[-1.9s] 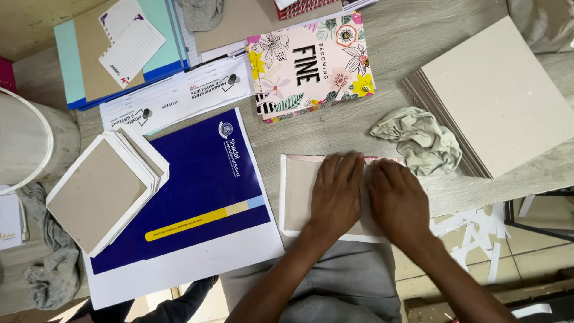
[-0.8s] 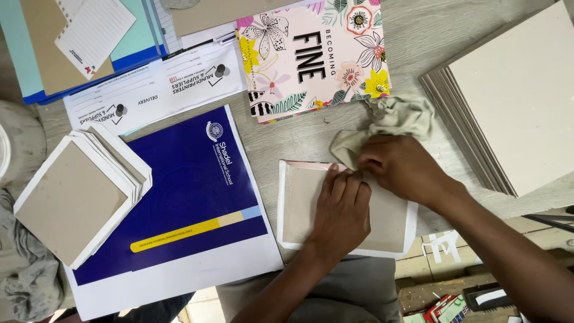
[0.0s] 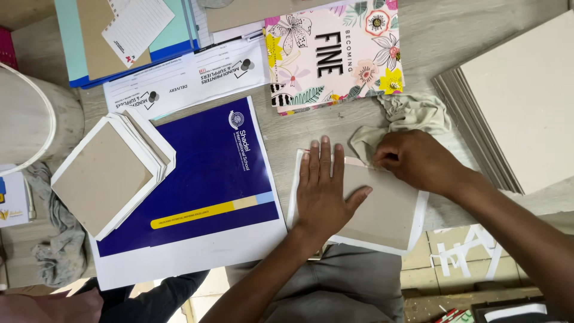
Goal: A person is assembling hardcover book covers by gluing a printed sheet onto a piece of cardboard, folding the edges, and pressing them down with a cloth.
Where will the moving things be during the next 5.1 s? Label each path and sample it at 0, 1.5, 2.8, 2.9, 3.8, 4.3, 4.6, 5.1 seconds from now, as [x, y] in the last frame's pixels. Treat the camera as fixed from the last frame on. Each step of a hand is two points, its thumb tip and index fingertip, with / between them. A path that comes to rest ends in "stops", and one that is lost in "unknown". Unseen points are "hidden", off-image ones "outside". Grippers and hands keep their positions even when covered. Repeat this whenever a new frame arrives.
cardboard cover with pink folded edges: [359, 202] [347, 196] [347, 198] [349, 197] [351, 199] [366, 220] [383, 206] [342, 220]
crumpled pale green cloth: [401, 123] [357, 122] [389, 121] [379, 119] [399, 117] stops
left hand: [372, 189]/[338, 147] [359, 186]/[331, 178] [359, 184]/[331, 186] [359, 183]/[331, 184] [360, 187]/[331, 171] [363, 200]/[336, 178] outside/[244, 321] [313, 218]/[310, 217]
right hand: [379, 163]/[380, 164] [319, 153]/[326, 157] [348, 155]/[344, 162] [345, 158]/[343, 160] [402, 153]/[396, 152] [383, 188]/[380, 192] [423, 198]/[415, 200] [375, 267]/[370, 260]

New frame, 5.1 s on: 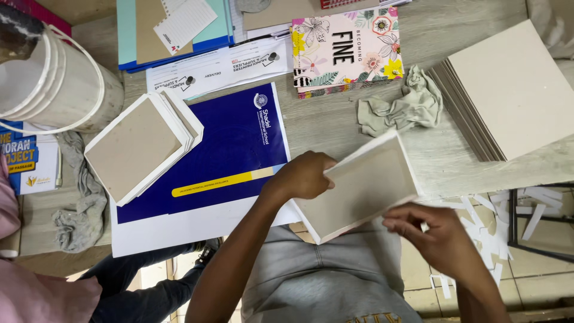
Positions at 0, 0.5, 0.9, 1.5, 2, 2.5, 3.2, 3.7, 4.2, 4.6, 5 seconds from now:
cardboard cover with pink folded edges: [357, 187] [365, 179] [365, 163] [357, 165] [357, 161] [358, 162] [358, 169] [356, 166] [354, 164] [359, 167] [358, 172]
crumpled pale green cloth: [402, 106] [402, 106] [402, 106] [404, 108] [412, 102] [418, 109] [416, 110] [352, 94] [353, 92] [436, 122] [432, 116]
left hand: [331, 185]/[328, 185] [332, 155]/[337, 136] [346, 147]/[340, 125] [363, 149]/[369, 140] [360, 147]/[367, 138] [363, 144]/[367, 147] [370, 162]/[354, 134] [355, 152]/[347, 152] [352, 151]/[344, 147] [342, 151]/[341, 141] [344, 157]/[343, 147]
right hand: [387, 225]/[382, 222] [391, 163]/[394, 148] [388, 154]/[397, 139] [385, 146]/[380, 145] [391, 148]/[390, 151] [393, 152]/[387, 157] [389, 149]/[390, 154] [322, 126]/[328, 129] [318, 125]/[325, 126] [422, 160]/[417, 166] [365, 136]/[374, 122]

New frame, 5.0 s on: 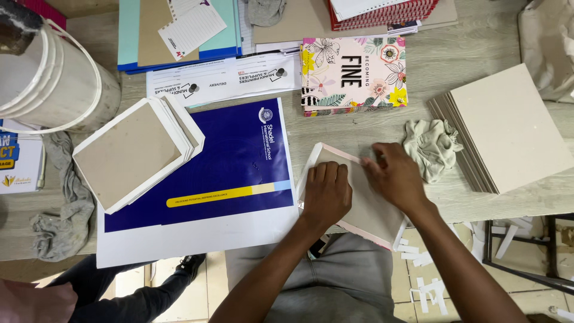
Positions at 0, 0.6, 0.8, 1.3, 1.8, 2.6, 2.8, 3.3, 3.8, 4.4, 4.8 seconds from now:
cardboard cover with pink folded edges: [356, 196] [374, 222] [374, 229] [395, 246] [393, 257] [391, 233] [381, 247] [344, 250] [323, 249] [358, 209] [358, 204]
left hand: [343, 180]/[343, 170] [349, 186]/[350, 184] [355, 197]/[359, 187] [361, 201]/[365, 201] [368, 206]/[357, 223] [344, 215]/[325, 238] [375, 222]/[372, 220] [376, 226]/[372, 224] [350, 198]/[347, 208] [334, 155]/[330, 169] [351, 171]/[351, 149]
right hand: [364, 161]/[373, 147] [376, 193]/[368, 197] [372, 197]/[366, 202] [378, 207]/[366, 208] [375, 218]/[368, 223] [509, 197]/[450, 193] [417, 226]/[406, 192] [384, 220]/[386, 222] [379, 212]/[357, 195] [417, 181]/[419, 205] [402, 157]/[394, 157]

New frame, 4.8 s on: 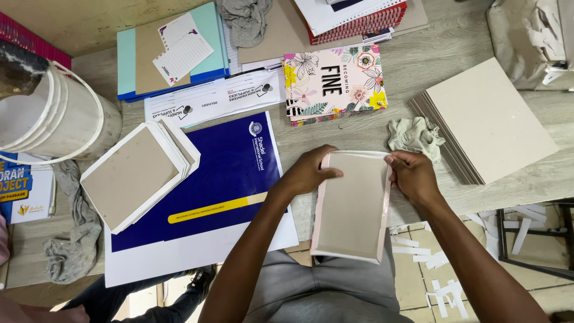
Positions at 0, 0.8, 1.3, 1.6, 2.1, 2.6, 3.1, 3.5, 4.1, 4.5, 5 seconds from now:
cardboard cover with pink folded edges: [352, 206] [347, 207] [349, 207] [349, 208] [346, 204] [349, 208] [345, 210] [330, 249] [332, 276] [328, 285] [321, 288]
crumpled pale green cloth: [415, 137] [415, 137] [373, 148] [325, 138] [329, 136] [414, 143] stops
left hand: [341, 175]/[340, 153] [359, 180]/[358, 158] [345, 182]/[348, 179] [342, 182]/[346, 183] [336, 181]/[343, 185] [332, 184]/[341, 187] [351, 202]/[374, 176] [346, 249]/[357, 243] [348, 258]/[357, 255] [352, 252]/[340, 265] [333, 231]/[313, 248]
right hand: [390, 157]/[383, 157] [363, 177]/[366, 163] [370, 168]/[368, 172] [322, 152]/[323, 155] [325, 148]/[326, 153] [423, 170]/[414, 148] [371, 259]/[364, 263] [379, 251]/[382, 248] [378, 251]/[373, 254] [366, 252]/[366, 252] [358, 251]/[349, 226]

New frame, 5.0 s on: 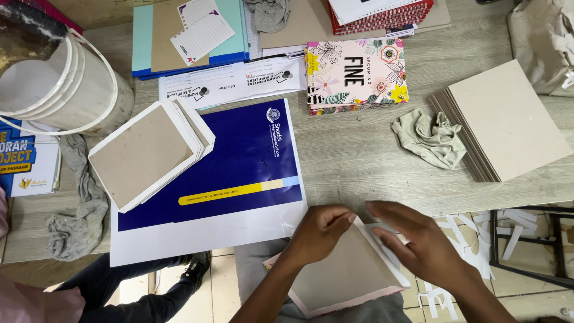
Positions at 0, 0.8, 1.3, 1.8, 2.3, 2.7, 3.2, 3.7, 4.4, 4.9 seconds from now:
cardboard cover with pink folded edges: [339, 269] [363, 254] [382, 270] [387, 277] [385, 255] [364, 249] [354, 249] [359, 187] [355, 202] [354, 197]
crumpled pale green cloth: [429, 138] [429, 138] [429, 138] [429, 138] [429, 138] [429, 138] [429, 138] [429, 138] [428, 134] [395, 162]
left hand: [352, 215]/[333, 229] [368, 227]/[367, 212] [361, 224]/[364, 227] [364, 237]/[364, 244] [303, 210]/[353, 224] [331, 206]/[331, 223] [335, 208]/[344, 196] [369, 160]/[345, 135] [352, 186]/[376, 165] [356, 172]/[364, 171]
right hand: [377, 235]/[369, 211] [369, 229]/[357, 225] [369, 234]/[364, 235] [369, 247]/[365, 250] [410, 209]/[406, 218] [410, 209]/[404, 220] [393, 223]/[382, 208] [375, 162]/[386, 145] [425, 160]/[424, 141] [398, 179]/[395, 182]

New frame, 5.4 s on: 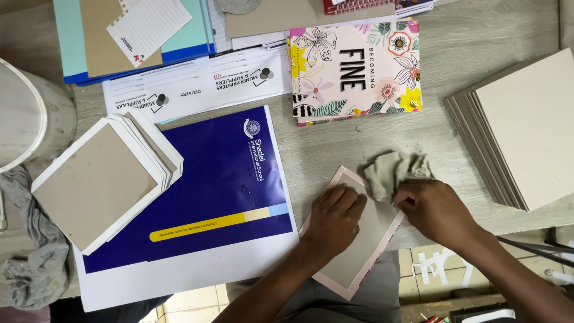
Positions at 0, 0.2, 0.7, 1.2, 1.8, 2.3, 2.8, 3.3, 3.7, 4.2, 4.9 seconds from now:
cardboard cover with pink folded edges: [348, 232] [349, 233] [353, 237] [349, 254] [412, 177] [355, 75] [370, 100] [372, 108] [382, 62] [360, 75] [356, 92]
crumpled pale green cloth: [397, 174] [350, 146] [445, 187] [444, 179] stops
stack of pink floral covers: [355, 71] [355, 71] [355, 71] [355, 71] [355, 71] [355, 71] [369, 121] [369, 126] [378, 81] [361, 85] [357, 100]
left hand: [353, 202]/[363, 200] [355, 201]/[363, 203] [344, 208]/[356, 208] [351, 194]/[347, 180] [286, 177]/[286, 147] [319, 73]/[308, 86] [306, 147]/[293, 98] [308, 143]/[290, 107] [314, 104]/[295, 72] [308, 62]/[291, 71] [68, 239]/[74, 232]
right hand: [401, 202]/[398, 206] [349, 174]/[352, 176] [442, 213]/[434, 216] [390, 206]/[389, 206] [497, 156]/[513, 191] [395, 64]/[404, 61] [408, 146]/[414, 115] [426, 144]/[441, 102] [433, 93]/[447, 54] [402, 50]/[400, 51] [216, 173]/[214, 159]

